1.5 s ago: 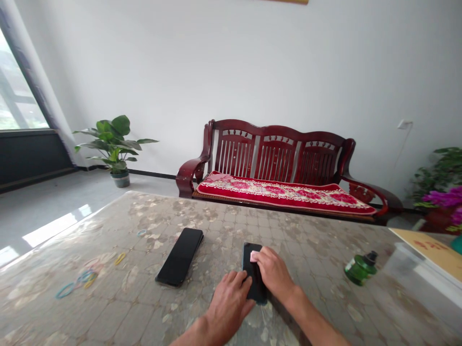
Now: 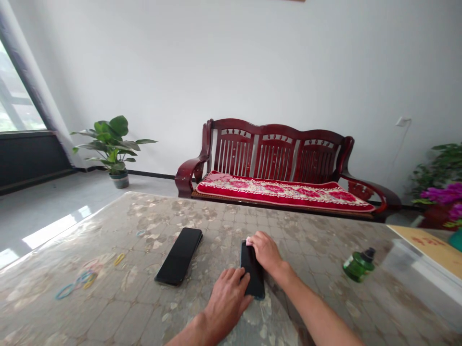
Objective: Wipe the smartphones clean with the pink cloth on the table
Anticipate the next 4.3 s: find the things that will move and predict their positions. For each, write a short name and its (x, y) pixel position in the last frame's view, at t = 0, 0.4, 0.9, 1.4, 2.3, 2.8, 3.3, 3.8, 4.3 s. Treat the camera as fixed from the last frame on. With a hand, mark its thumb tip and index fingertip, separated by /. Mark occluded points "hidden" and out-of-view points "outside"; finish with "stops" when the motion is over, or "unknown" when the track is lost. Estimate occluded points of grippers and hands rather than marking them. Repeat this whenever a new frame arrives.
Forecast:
smartphone with iridescent blue back: (252, 268) (252, 269) (251, 269) (252, 268) (248, 271) (250, 261) (248, 273) (251, 283) (254, 278)
small pink cloth: (249, 241) (250, 257) (248, 263) (248, 261) (247, 269) (252, 266) (256, 255) (253, 254) (252, 253)
left hand: (250, 296)/(252, 279) (250, 297)/(251, 279) (249, 296)/(252, 281) (248, 296)/(251, 281) (242, 263)/(263, 255) (235, 270)/(242, 249) (246, 304)/(242, 266) (239, 314)/(251, 286) (252, 312)/(250, 287)
right hand: (253, 243)/(248, 248) (255, 256)/(249, 262) (254, 262)/(248, 269) (252, 260)/(246, 266) (252, 272)/(247, 275) (255, 267)/(252, 272) (262, 257)/(255, 261) (257, 256)/(250, 258) (257, 255)/(250, 257)

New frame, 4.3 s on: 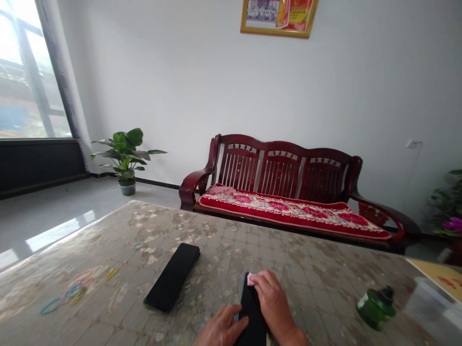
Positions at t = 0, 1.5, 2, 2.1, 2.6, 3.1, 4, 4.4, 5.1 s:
small pink cloth: (251, 279) (243, 292) (246, 279) (245, 289) (244, 290) (245, 285) (248, 297) (254, 283) (255, 296)
left hand: outside/(248, 322) outside/(247, 333) stops
right hand: (257, 282)/(249, 284) (249, 293)/(242, 297) (252, 280)/(245, 286) (252, 291)/(245, 296) (250, 292)/(243, 297) (251, 287)/(244, 292) (256, 298)/(249, 304) (260, 289)/(251, 293) (262, 302)/(252, 304)

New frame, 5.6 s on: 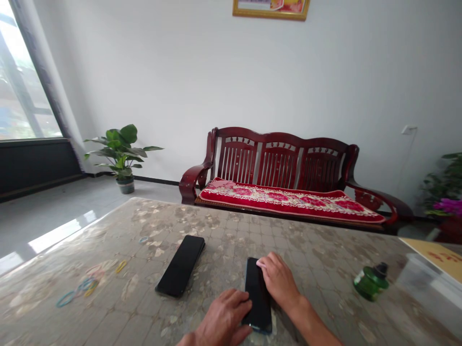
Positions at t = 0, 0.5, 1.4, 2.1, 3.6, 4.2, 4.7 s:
smartphone with iridescent blue back: (257, 294) (257, 295) (257, 293) (257, 292) (246, 273) (250, 281) (250, 281)
small pink cloth: (260, 262) (262, 261) (263, 280) (262, 300) (263, 269) (249, 251) (252, 259)
left hand: (248, 332)/(255, 311) (252, 330)/(257, 312) (251, 331)/(255, 312) (249, 328)/(255, 312) (228, 287)/(229, 269) (243, 317)/(246, 289) (241, 309)/(247, 289)
right hand: (265, 266)/(257, 270) (266, 260)/(261, 265) (266, 280)/(260, 283) (267, 304)/(259, 308) (267, 270)/(262, 276) (251, 250)/(247, 254) (256, 261)/(250, 265)

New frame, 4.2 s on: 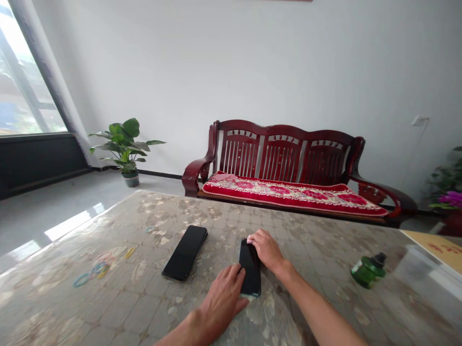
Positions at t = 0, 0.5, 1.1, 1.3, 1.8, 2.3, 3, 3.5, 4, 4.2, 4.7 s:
smartphone with iridescent blue back: (250, 267) (250, 268) (250, 268) (250, 269) (250, 267) (250, 267) (248, 263) (246, 261) (241, 255) stops
small pink cloth: (250, 240) (252, 247) (243, 240) (242, 246) (252, 243) (252, 246) (253, 259) (243, 263) (235, 254) (255, 235) (258, 231)
left hand: (243, 299)/(247, 275) (241, 292)/(248, 275) (243, 292)/(247, 275) (243, 292)/(247, 275) (243, 292)/(246, 275) (245, 295)/(246, 275) (259, 292)/(253, 269) (231, 279)/(238, 279) (226, 268)/(230, 275) (225, 268)/(229, 273) (225, 262)/(225, 268)
right hand: (252, 240)/(248, 243) (256, 250)/(250, 253) (246, 240)/(242, 244) (246, 246)/(241, 251) (256, 244)/(250, 248) (256, 249)/(250, 252) (254, 256)/(252, 260) (247, 270)/(241, 270) (239, 259)/(234, 260) (257, 239)/(251, 241) (256, 234)/(252, 237)

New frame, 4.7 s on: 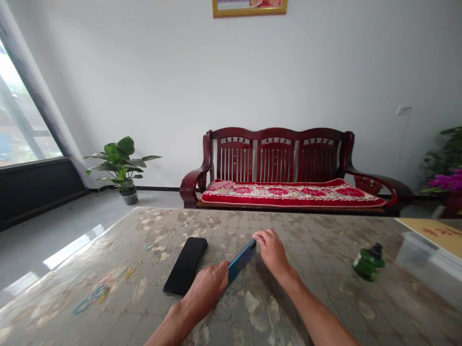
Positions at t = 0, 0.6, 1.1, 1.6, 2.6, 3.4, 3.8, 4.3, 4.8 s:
smartphone with iridescent blue back: (239, 262) (248, 254) (248, 253) (242, 255) (245, 281) (256, 296) stops
small pink cloth: (256, 235) (254, 244) (261, 241) (257, 238) (259, 238) (253, 249) (251, 249) (255, 261) (253, 258)
left hand: (226, 271)/(227, 277) (244, 255)/(245, 257) (247, 253)/(244, 259) (240, 256)/(241, 256) (241, 254)/(242, 262) (246, 288)/(254, 266) (250, 289)/(258, 272) (259, 340)/(256, 290) (258, 341)/(256, 290)
right hand: (255, 239)/(251, 242) (255, 240)/(255, 245) (261, 237)/(259, 242) (258, 238)/(255, 242) (261, 237)/(258, 235) (254, 245)/(252, 245) (253, 245)/(250, 247) (258, 265)/(253, 267) (258, 260)/(252, 265)

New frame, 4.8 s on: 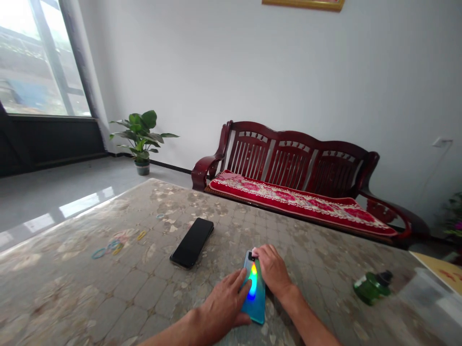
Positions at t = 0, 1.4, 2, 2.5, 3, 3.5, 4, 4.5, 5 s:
smartphone with iridescent blue back: (254, 287) (255, 287) (255, 286) (254, 285) (254, 285) (254, 284) (256, 271) (257, 258) (257, 258)
small pink cloth: (256, 252) (251, 249) (250, 251) (250, 259) (251, 271) (255, 275) (257, 258) (258, 241) (253, 239)
left hand: (248, 328)/(253, 282) (251, 327)/(255, 283) (254, 325)/(253, 288) (257, 323)/(249, 297) (258, 322)/(248, 303) (258, 319)/(249, 301) (256, 303)/(251, 288) (257, 283)/(253, 271) (257, 281)/(254, 270)
right hand: (260, 255)/(254, 258) (256, 254)/(249, 257) (255, 255)/(249, 260) (256, 263)/(250, 268) (257, 273)/(251, 278) (263, 274)/(256, 280) (264, 260)/(258, 264) (263, 245)/(257, 248) (258, 242)/(253, 245)

